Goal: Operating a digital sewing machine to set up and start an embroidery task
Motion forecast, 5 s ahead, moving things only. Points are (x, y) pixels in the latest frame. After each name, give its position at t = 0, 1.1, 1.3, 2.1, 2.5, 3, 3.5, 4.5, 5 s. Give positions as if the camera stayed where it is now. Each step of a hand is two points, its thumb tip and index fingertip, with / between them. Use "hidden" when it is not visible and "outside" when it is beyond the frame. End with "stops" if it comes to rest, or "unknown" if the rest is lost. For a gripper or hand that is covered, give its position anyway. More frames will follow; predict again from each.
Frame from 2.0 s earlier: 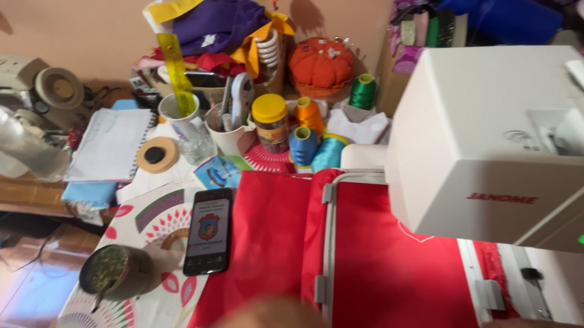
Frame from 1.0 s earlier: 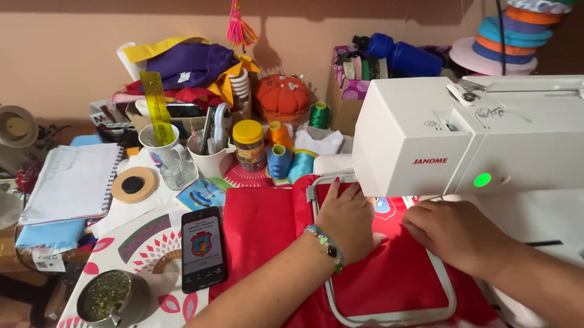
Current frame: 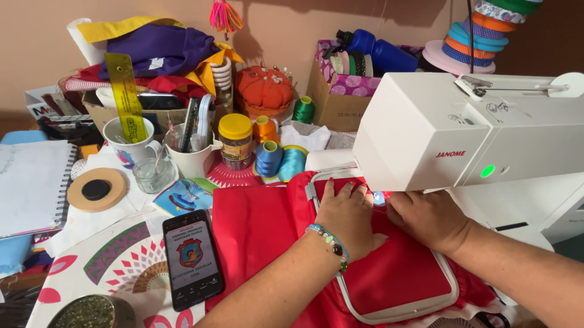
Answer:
right hand: (389, 201)/(404, 208) (386, 203)/(401, 205) (386, 200)/(400, 202) (391, 216)/(397, 220) (394, 208)/(399, 215) (392, 206)/(395, 214) (392, 208)/(396, 217) stops

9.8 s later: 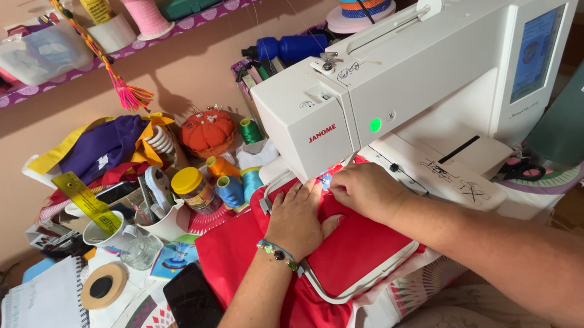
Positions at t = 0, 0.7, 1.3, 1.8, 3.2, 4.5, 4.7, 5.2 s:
left hand: (341, 217)/(317, 184) (336, 213)/(316, 185) (334, 215)/(321, 184) (322, 216)/(309, 183) (311, 218)/(302, 190) (250, 118)/(290, 112) (250, 121)/(288, 128) (236, 309)/(230, 295)
right hand: (334, 188)/(341, 193) (334, 179)/(341, 185) (331, 179)/(337, 184) (367, 185)/(364, 177) (284, 42)/(276, 20) (378, 124)/(352, 69) (378, 125)/(352, 70) (373, 123)/(353, 71)

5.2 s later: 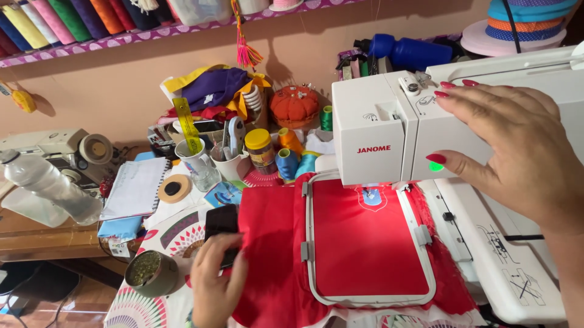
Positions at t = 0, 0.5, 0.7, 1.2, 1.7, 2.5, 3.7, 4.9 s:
left hand: (243, 251)/(244, 240) (222, 267)/(226, 269) (222, 267)/(227, 270) (219, 268)/(225, 269) stops
right hand: (434, 158)/(441, 98) (431, 165)/(441, 100) stops

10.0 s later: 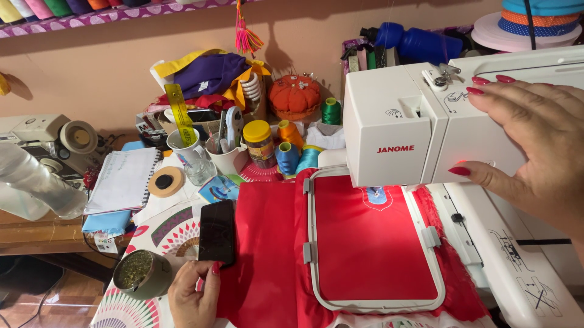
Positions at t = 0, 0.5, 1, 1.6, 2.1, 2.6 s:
left hand: (214, 266)/(218, 270) (213, 266)/(218, 271) (212, 266)/(216, 271) (212, 267)/(217, 270) (210, 267)/(217, 270) (204, 274)/(212, 272)

